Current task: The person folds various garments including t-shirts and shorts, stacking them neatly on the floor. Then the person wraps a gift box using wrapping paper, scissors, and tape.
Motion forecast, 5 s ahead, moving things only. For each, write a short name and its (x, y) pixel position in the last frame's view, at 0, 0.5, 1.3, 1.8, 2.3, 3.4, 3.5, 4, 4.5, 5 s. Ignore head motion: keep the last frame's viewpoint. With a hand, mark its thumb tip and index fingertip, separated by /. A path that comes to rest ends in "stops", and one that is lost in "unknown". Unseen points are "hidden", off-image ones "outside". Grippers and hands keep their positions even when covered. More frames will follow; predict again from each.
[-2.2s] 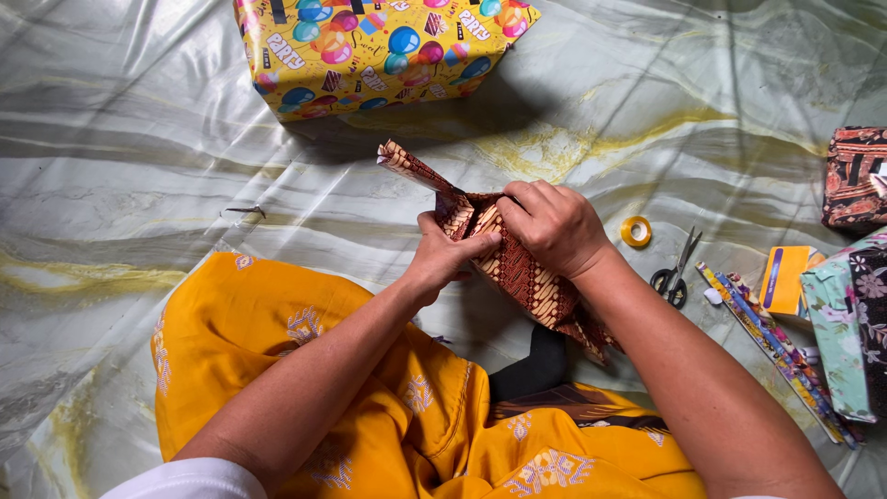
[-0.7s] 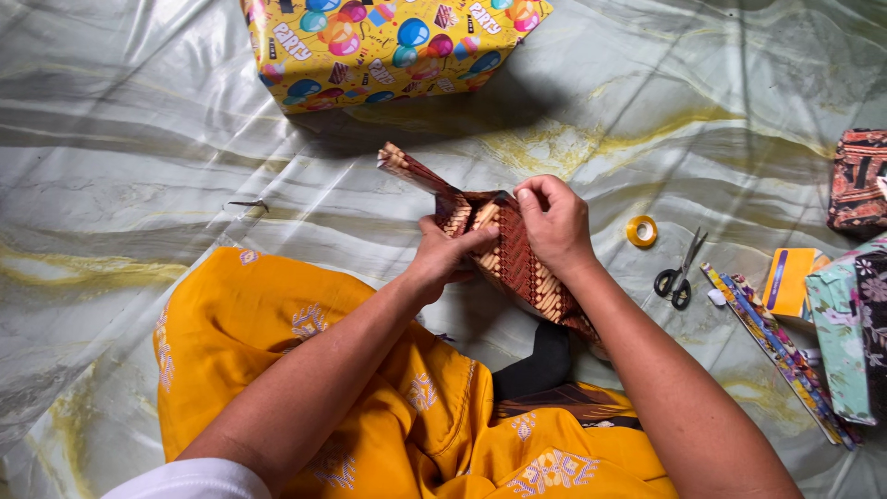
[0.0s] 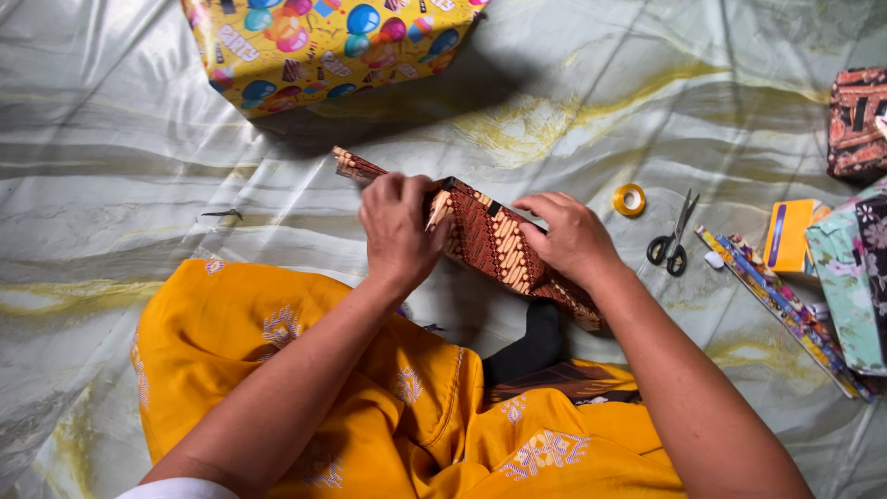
gift box wrapped in brown batik paper: (488, 241) (486, 232) (484, 231) (484, 229) (483, 228) (470, 238) (472, 236) (465, 240) stops
left hand: (448, 220)/(420, 184) (523, 293)/(535, 250) (521, 291)/(533, 252) (524, 292)/(534, 253) (524, 291)/(535, 254) (432, 211)/(405, 207) (434, 214)/(412, 204) (419, 211)/(393, 194) (412, 195)/(410, 196) (401, 186)/(391, 188)
right hand: (523, 226)/(518, 204) (554, 244)/(549, 226) (547, 239)/(545, 232) (538, 247)/(535, 236) (544, 247)/(539, 239) (449, 193)/(444, 181) (448, 192)/(446, 186) (450, 179)/(455, 174) (435, 196)/(434, 170) (433, 184)/(430, 179)

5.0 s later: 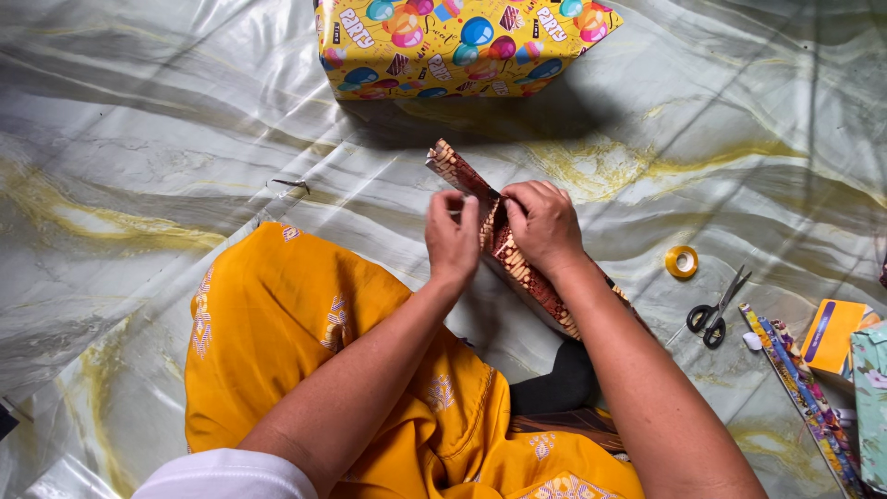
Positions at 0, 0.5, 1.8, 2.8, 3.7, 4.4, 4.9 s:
gift box wrapped in brown batik paper: (527, 266) (539, 265) (540, 260) (540, 255) (537, 258) (561, 297) (527, 257)
small piece of black tape: hidden (515, 194) hidden hidden (533, 200) (517, 220) (504, 61)
left hand: (474, 196)/(463, 194) (487, 195)/(481, 187) (476, 192)/(504, 194) (478, 191)/(507, 195) (471, 191)/(486, 193) (495, 215)/(499, 206) (455, 233)/(457, 216)
right hand: (509, 201)/(507, 196) (525, 194)/(524, 187) (531, 198)/(539, 202) (539, 199)/(540, 193) (541, 194)/(535, 202) (527, 212)/(535, 206) (517, 53)/(524, 53)

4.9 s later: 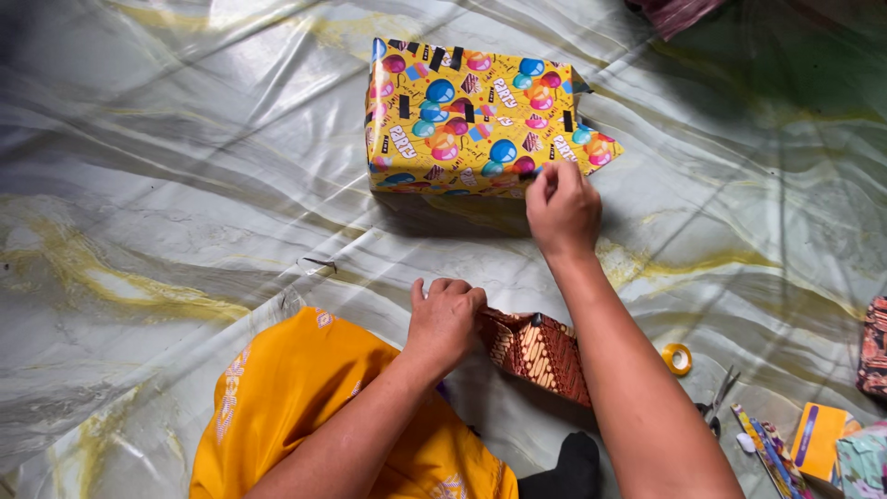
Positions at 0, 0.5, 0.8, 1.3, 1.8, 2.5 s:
gift box wrapped in brown batik paper: (543, 355) (536, 355) (540, 361) (545, 368) (555, 362) (571, 343)
small piece of black tape: (528, 176) (530, 163) (531, 156) (534, 159) stops
left hand: (474, 325)/(477, 309) (465, 322)/(469, 295) (487, 314)/(472, 290) (477, 300)/(469, 285) (495, 350)/(492, 328) (511, 304)/(493, 322)
right hand: (542, 174)/(548, 175) (497, 187)/(500, 181) (538, 157)/(544, 157) (511, 194)/(512, 185) (551, 365)/(566, 340) (588, 402)/(631, 326)

